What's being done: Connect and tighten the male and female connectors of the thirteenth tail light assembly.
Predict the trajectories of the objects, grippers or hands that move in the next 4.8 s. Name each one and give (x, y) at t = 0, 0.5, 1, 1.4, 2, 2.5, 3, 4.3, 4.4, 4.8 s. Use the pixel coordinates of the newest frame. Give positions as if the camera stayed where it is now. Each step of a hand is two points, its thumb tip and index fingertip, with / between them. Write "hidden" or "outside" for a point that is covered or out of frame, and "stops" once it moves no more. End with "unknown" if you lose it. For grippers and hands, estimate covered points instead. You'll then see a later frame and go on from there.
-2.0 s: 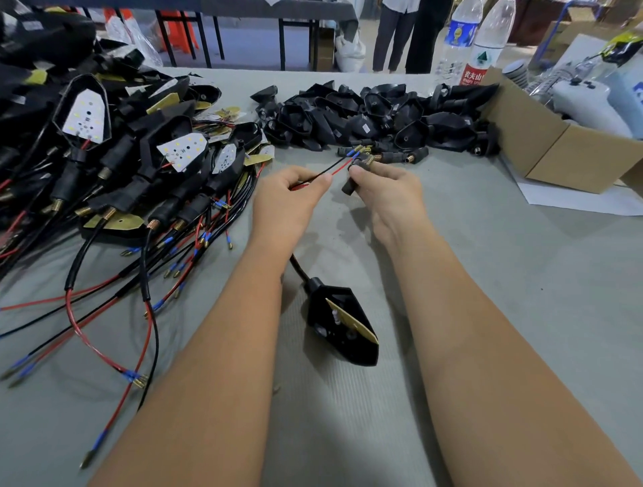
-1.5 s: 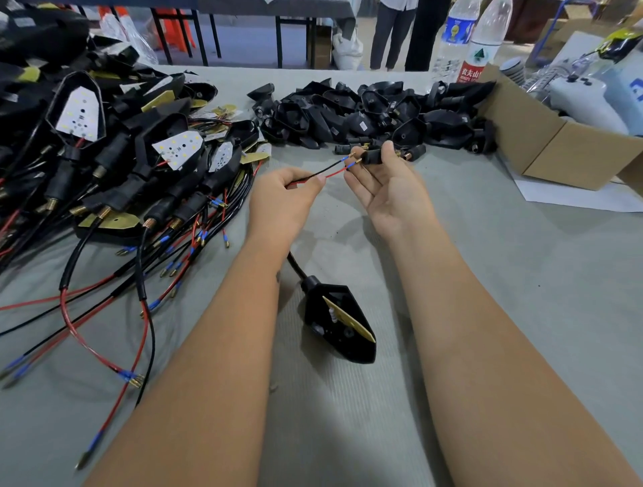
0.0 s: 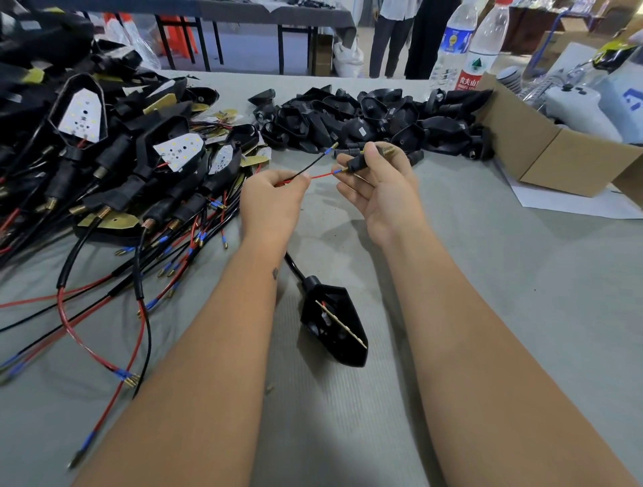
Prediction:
black tail light with LED board and wires: (334, 321) (333, 324) (336, 325) (336, 325) (337, 325) (337, 330) (335, 338) (343, 355) (348, 354) (354, 358)
black connector stem with brass thread: (358, 163) (358, 158) (366, 161) (366, 160) (359, 162) (324, 174) (320, 164) (340, 170) stops
left hand: (308, 170)/(310, 179) (298, 157)/(305, 173) (299, 158)/(307, 174) (307, 162)/(311, 179) (302, 158)/(308, 175) (307, 159)/(323, 170) (297, 160)/(315, 174) (302, 183)/(313, 177) (300, 187)/(312, 178) (305, 183)/(315, 176)
right hand: (363, 147)/(365, 150) (366, 139)/(365, 149) (375, 142)/(370, 150) (376, 141)/(372, 151) (366, 146)/(365, 150) (325, 167)/(337, 161) (335, 161)/(335, 146) (357, 169)/(356, 161) stops

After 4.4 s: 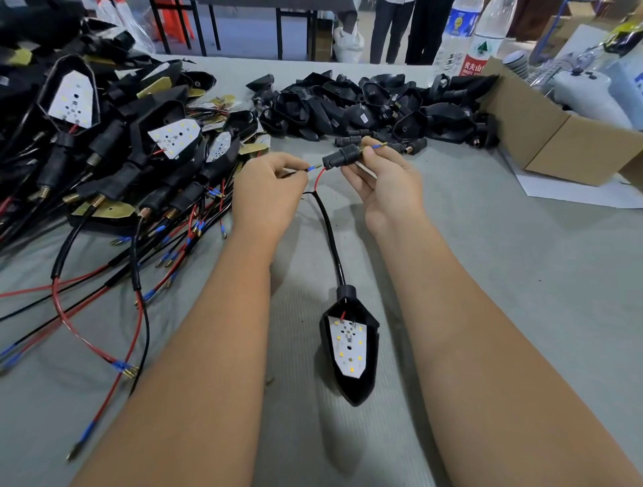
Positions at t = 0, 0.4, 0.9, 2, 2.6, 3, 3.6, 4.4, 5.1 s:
black tail light with LED board and wires: (349, 344) (355, 348) (356, 349) (355, 347) (358, 345) (359, 341) (348, 324) (297, 290) (301, 287)
black connector stem with brass thread: (344, 157) (345, 156) (341, 156) (334, 155) (338, 149) (339, 149) (372, 139) (361, 155) (329, 166)
left hand: (300, 175)/(313, 165) (305, 171)/(316, 164) (304, 170)/(314, 164) (313, 159)/(318, 161) (319, 164)/(316, 160) (314, 157)/(321, 154) (319, 174)/(335, 170) (327, 176)/(344, 175) (308, 151)/(315, 159)
right hand: (361, 156)/(359, 147) (361, 156)/(359, 147) (357, 155)/(356, 145) (342, 155)/(354, 147) (345, 149)/(353, 149) (348, 144)/(355, 137) (378, 144)/(385, 123) (370, 133)/(365, 129) (330, 154)/(328, 149)

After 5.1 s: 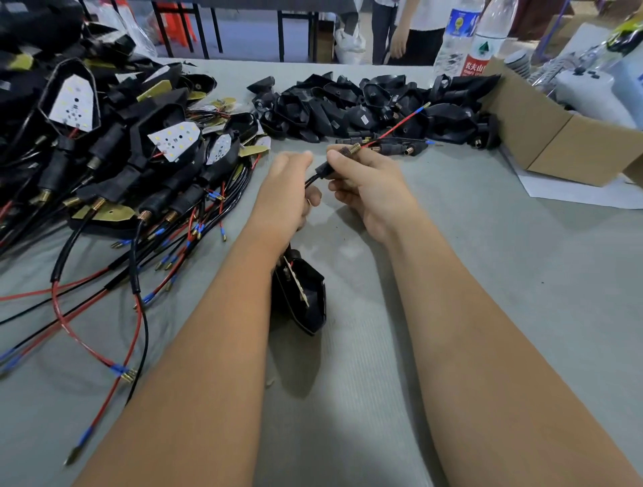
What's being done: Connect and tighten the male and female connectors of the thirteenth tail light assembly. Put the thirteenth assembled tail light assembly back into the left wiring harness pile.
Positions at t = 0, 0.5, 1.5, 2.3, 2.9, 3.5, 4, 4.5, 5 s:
black tail light with LED board and wires: (300, 289) (301, 295) (298, 249) (331, 186) (325, 173) (309, 161) (296, 160) (280, 150) (227, 96)
black connector stem with brass thread: (329, 168) (337, 179) (314, 182) (380, 153) (384, 139) (367, 141) (364, 148) (346, 148) (298, 137)
left hand: (307, 153)/(314, 161) (335, 169)/(338, 192) (272, 158)/(295, 177) (345, 217)/(321, 185) (322, 185)/(325, 172) (295, 159)/(307, 166) (287, 156)/(262, 157) (268, 142)/(257, 137) (222, 69)/(225, 71)
right hand: (330, 156)/(327, 151) (362, 144)/(343, 156) (303, 197)/(297, 174) (360, 152)/(379, 146) (359, 134)/(384, 133) (352, 142)/(366, 129) (381, 133)/(361, 140) (381, 141)/(371, 148) (328, 134)/(319, 143)

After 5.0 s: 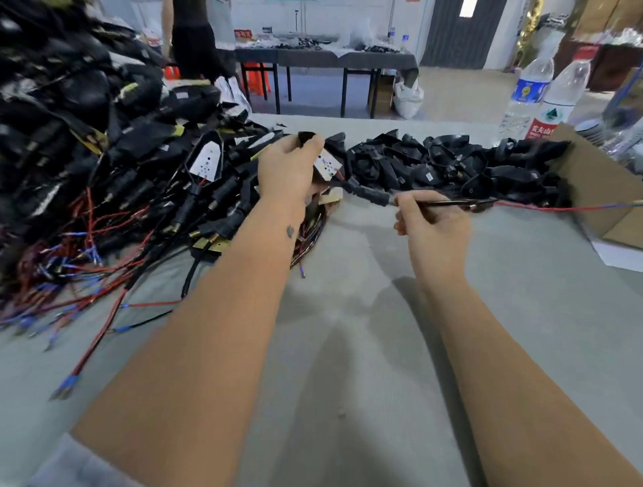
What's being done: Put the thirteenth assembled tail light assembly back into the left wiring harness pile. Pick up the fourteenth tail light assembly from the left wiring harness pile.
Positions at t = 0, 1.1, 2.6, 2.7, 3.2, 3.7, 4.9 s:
black tail light with LED board and wires: (321, 161) (239, 162) stops
black connector stem with brass thread: (376, 196) (204, 210) stops
white LED board with red and black cable: hidden hidden (394, 219) (394, 220) (398, 211) (421, 216) (475, 173)
left hand: (321, 141)/(324, 143) (354, 181)/(370, 182) (394, 221)/(399, 215) (396, 217)/(399, 209) (390, 211)/(383, 226) (399, 219)/(380, 234) (385, 228)/(389, 235)
right hand: (403, 195)/(394, 203) (336, 255)/(339, 265) (401, 208)/(405, 212) (401, 208)/(405, 212) (419, 199)/(413, 203) (467, 204)/(457, 205) (457, 185)/(447, 185)

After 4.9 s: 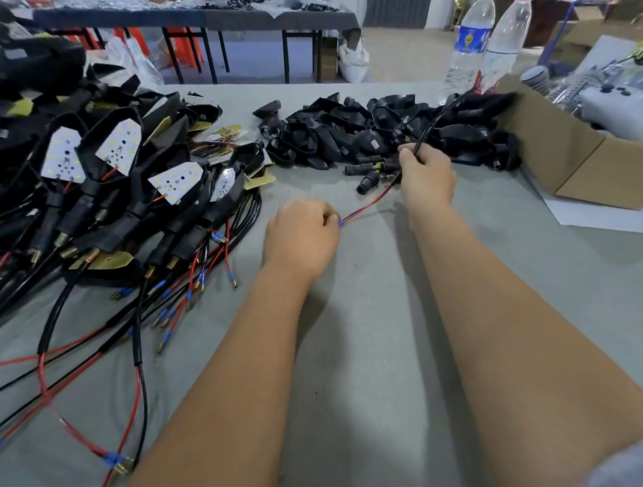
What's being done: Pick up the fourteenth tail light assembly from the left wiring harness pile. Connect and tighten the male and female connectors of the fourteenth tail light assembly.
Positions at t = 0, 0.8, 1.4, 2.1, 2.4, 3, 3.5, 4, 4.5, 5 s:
white LED board with red and black cable: (424, 136) (424, 159) (403, 153) (414, 178) (424, 181) (426, 172) (420, 174) (414, 181) (400, 183) (362, 186)
black tail light housing shell: hidden (358, 195) (342, 245) (342, 245) (350, 247) (321, 195) (323, 172) (337, 180) (346, 178) (345, 192)
left hand: (328, 211)/(335, 219) (322, 181)/(315, 172) (321, 189)/(333, 209) (342, 201)/(343, 218) (360, 242)/(324, 206) (308, 186)/(310, 194) (302, 192)/(298, 177) (318, 195)/(302, 171) (314, 171)/(340, 157) (310, 182)/(322, 176)
right hand: (406, 151)/(395, 152) (407, 168)/(392, 177) (389, 164)/(370, 178) (348, 182)/(340, 190) (362, 180)/(352, 186) (365, 173)/(361, 173) (358, 183)/(355, 183) (347, 191)/(344, 191) (351, 182)/(343, 185) (376, 173)/(364, 181)

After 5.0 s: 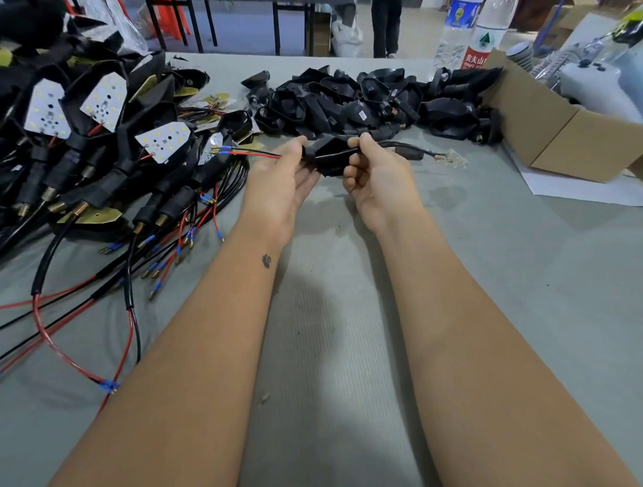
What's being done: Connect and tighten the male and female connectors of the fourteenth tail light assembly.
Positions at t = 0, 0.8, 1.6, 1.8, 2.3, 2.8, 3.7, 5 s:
white LED board with red and black cable: (348, 152) (343, 150) (297, 140) (288, 133) (277, 143) (239, 144) (236, 150) (304, 136)
black tail light housing shell: (331, 156) (330, 157) (303, 133) (289, 125) (290, 136) (318, 154) (319, 164) (362, 241)
left hand: (296, 146)/(309, 141) (309, 151)/(318, 140) (251, 137)/(272, 133) (232, 133)/(255, 131) (242, 137)/(259, 134) (279, 146)/(296, 141) (264, 144)/(286, 152) (287, 157)/(298, 157)
right hand: (361, 139)/(349, 146) (341, 146)/(339, 152) (352, 144)/(336, 157) (339, 149)/(333, 159) (373, 151)/(375, 145) (324, 162)/(333, 155) (330, 153)/(343, 161) (328, 147)/(320, 167)

